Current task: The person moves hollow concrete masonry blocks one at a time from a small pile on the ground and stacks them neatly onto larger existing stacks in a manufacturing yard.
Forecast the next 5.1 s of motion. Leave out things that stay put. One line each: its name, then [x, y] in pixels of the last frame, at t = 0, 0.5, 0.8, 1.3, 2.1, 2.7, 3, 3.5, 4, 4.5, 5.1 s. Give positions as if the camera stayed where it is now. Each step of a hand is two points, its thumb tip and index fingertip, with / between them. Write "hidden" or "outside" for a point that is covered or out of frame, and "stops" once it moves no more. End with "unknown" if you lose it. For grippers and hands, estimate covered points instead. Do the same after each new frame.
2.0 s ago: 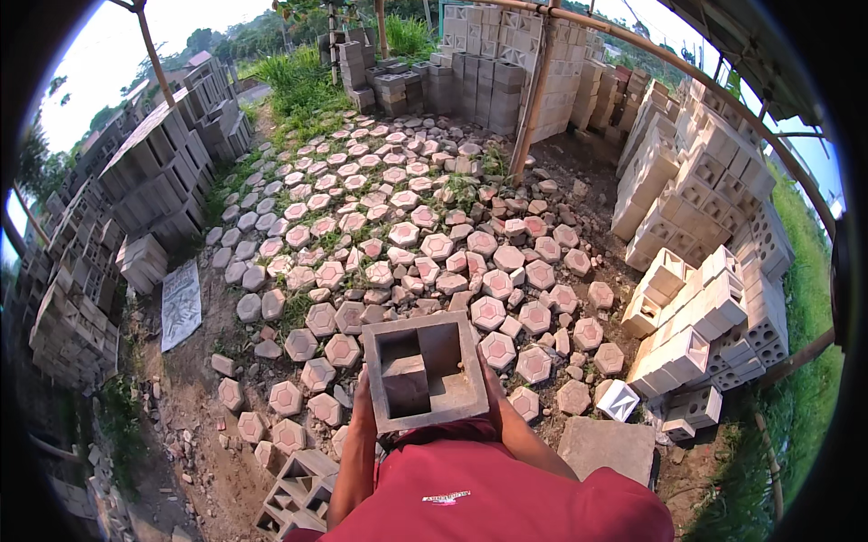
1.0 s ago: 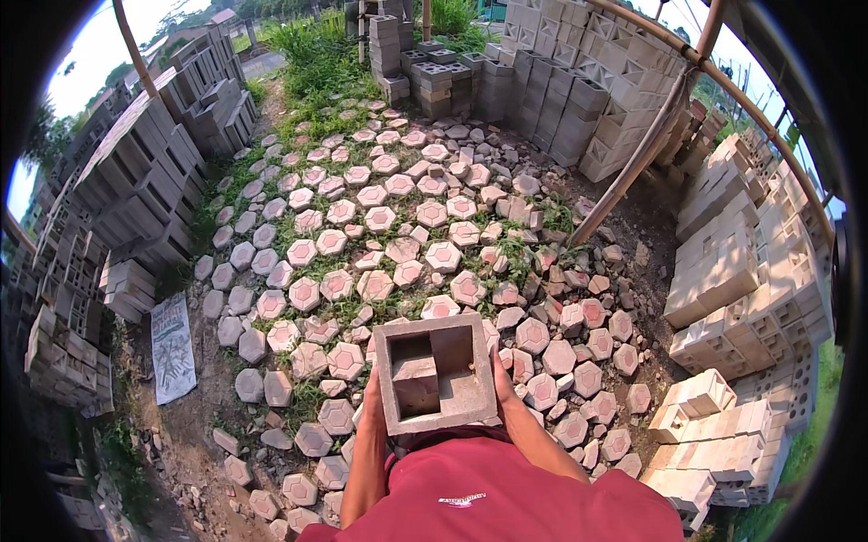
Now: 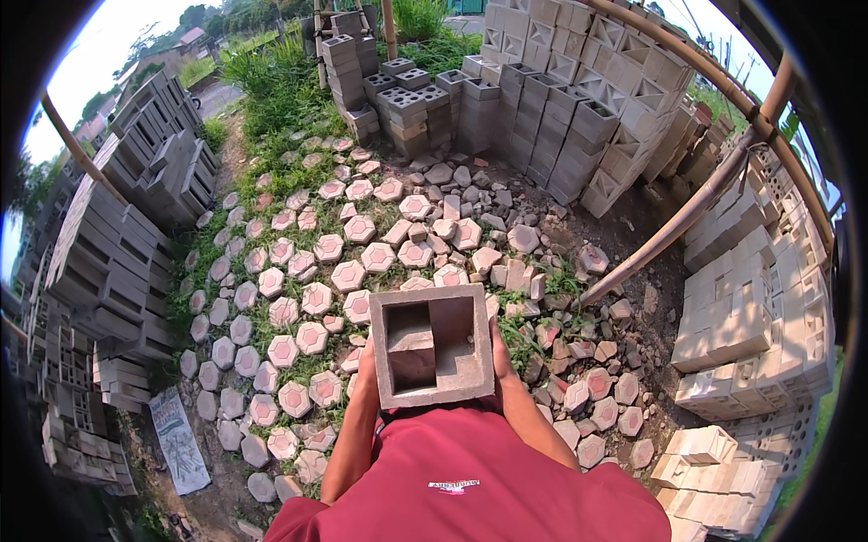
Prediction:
gray square hollow concrete block: [431, 346] [418, 204] [417, 161] [427, 117] [436, 111] [440, 92] [464, 86] [479, 78] stops
left hand: [376, 332]/[390, 327] [380, 196]/[396, 201] [386, 155]/[403, 160] [401, 116]/[414, 120] [416, 109]/[426, 116] [410, 97]/[420, 105] [446, 82]/[447, 96] [468, 77]/[464, 84] [465, 80]/[459, 93] [454, 80]/[457, 86] [400, 100]/[402, 105]
right hand: [496, 319]/[469, 327] [464, 193]/[447, 201] [446, 157]/[442, 162] [448, 114]/[445, 120] [452, 117]/[453, 122] [454, 95]/[453, 102] [478, 90]/[478, 95] [485, 84]/[485, 88] [485, 87]/[486, 91] [479, 80]/[480, 83] [411, 93]/[414, 94]

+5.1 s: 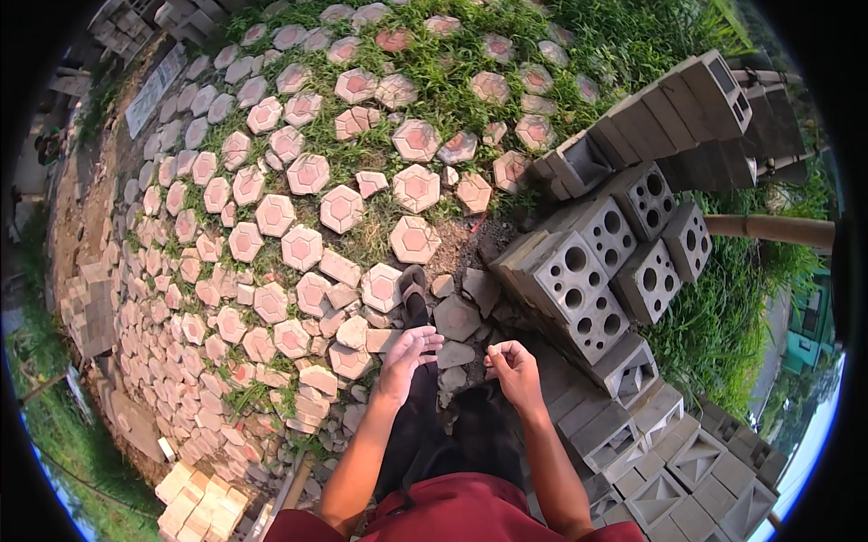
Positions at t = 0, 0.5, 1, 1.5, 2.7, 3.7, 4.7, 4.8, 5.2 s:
left hand: [419, 341]/[432, 331] [219, 344]/[235, 331] [167, 283]/[180, 278] [137, 268]/[144, 264] [78, 283]/[83, 280] [47, 266]/[51, 263] [43, 255]/[44, 251] [43, 255]/[45, 252] [31, 256]/[33, 253]
right hand: [493, 349]/[493, 355] [297, 279]/[309, 266] [205, 185]/[214, 183] [135, 198]/[142, 193] [71, 243]/[75, 238] [53, 234]/[55, 233] [46, 229]/[47, 228] [44, 232]/[46, 232] [38, 227]/[40, 227]

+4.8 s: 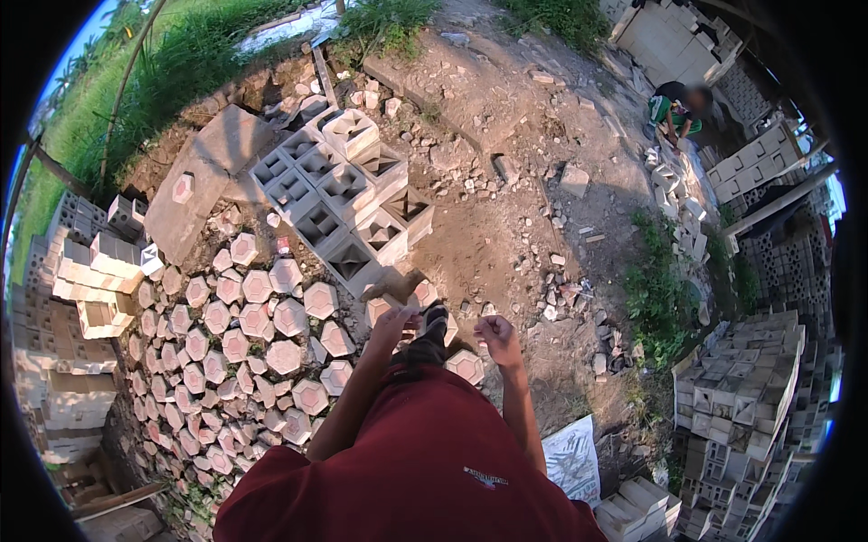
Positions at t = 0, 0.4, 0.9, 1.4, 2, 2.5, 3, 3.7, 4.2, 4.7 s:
pale square hollow concrete block: [351, 131] [351, 131] [351, 131] [351, 131] [351, 131] [351, 131] [353, 139] [353, 135] [365, 102] [417, 83]
left hand: [408, 307]/[417, 311] [482, 143]/[488, 151] [463, 122]/[469, 126] [441, 117]/[446, 121] [356, 110]/[361, 112] [347, 145]/[355, 148] [350, 148]/[358, 151] [352, 142]/[355, 144] [365, 105]/[367, 105] [421, 88]/[419, 91]
right hand: [483, 321]/[480, 322] [548, 203]/[544, 208] [523, 130]/[522, 135] [473, 97]/[473, 102] [399, 67]/[401, 71] [352, 97]/[357, 98] [345, 116]/[348, 116] [346, 111]/[350, 111] [338, 106]/[350, 111] [374, 100]/[388, 115]

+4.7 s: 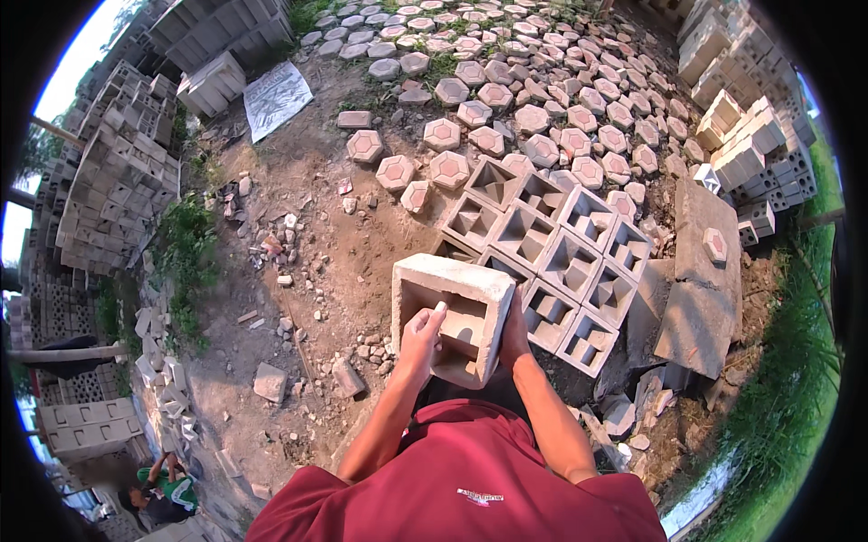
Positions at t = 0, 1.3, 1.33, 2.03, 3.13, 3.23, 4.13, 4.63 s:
pale square hollow concrete block: [452, 320] [277, 124] [276, 115] [311, 21] outside outside outside outside
left hand: [441, 306]/[447, 315] [253, 147]/[275, 139] [251, 138]/[272, 130] [292, 38]/[308, 39] outside outside outside outside
right hand: [521, 288]/[493, 285] [329, 95]/[316, 112] [326, 86]/[313, 103] [354, 18]/[347, 29] outside outside outside outside

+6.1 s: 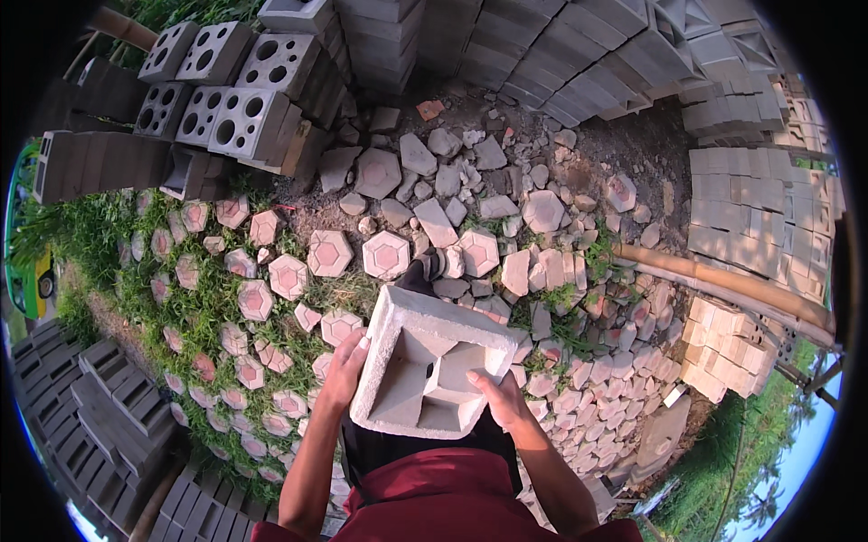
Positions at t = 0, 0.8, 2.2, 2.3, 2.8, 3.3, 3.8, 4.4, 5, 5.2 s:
pale square hollow concrete block: [434, 366] [435, 135] [432, 85] [432, 86] [433, 85] [434, 84] [434, 84] [434, 84] hidden hidden
left hand: [369, 341]/[380, 335] [395, 121]/[401, 136] [402, 96]/[407, 89] [402, 96]/[408, 89] [403, 96]/[409, 95] [425, 95]/[423, 105] [449, 141]/[444, 150] [506, 320]/[489, 329] [544, 438]/[534, 437] [563, 445]/[553, 442]
right hand: [477, 375]/[476, 357] [464, 179]/[462, 177] [445, 100]/[449, 97] [445, 100]/[450, 97] [445, 97]/[451, 94] [471, 111]/[477, 114] [473, 197]/[474, 200] [464, 400]/[462, 395] [463, 494]/[461, 487] [483, 505]/[480, 498]

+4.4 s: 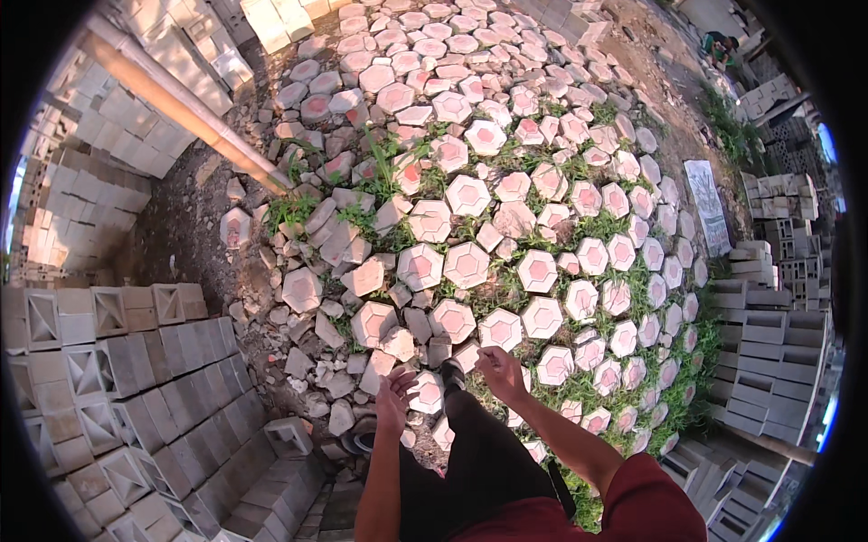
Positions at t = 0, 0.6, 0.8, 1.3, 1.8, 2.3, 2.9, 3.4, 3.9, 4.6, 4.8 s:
left hand: [383, 376]/[404, 370] [469, 260]/[477, 264] [472, 196]/[478, 203] [578, 55]/[581, 67] [616, 38]/[616, 47] [636, 32]/[636, 39] [649, 5]/[649, 10] [659, 10]/[658, 14] [669, 11]/[669, 15] outside outside
right hand: [481, 358]/[481, 354] [595, 297]/[588, 297] [607, 241]/[600, 245] [641, 113]/[634, 117] [663, 75]/[661, 79] [666, 60]/[663, 63] [675, 32]/[672, 34] [688, 32]/[686, 32] [685, 25]/[684, 26] [668, 6]/[667, 8] [659, 0]/[658, 1]

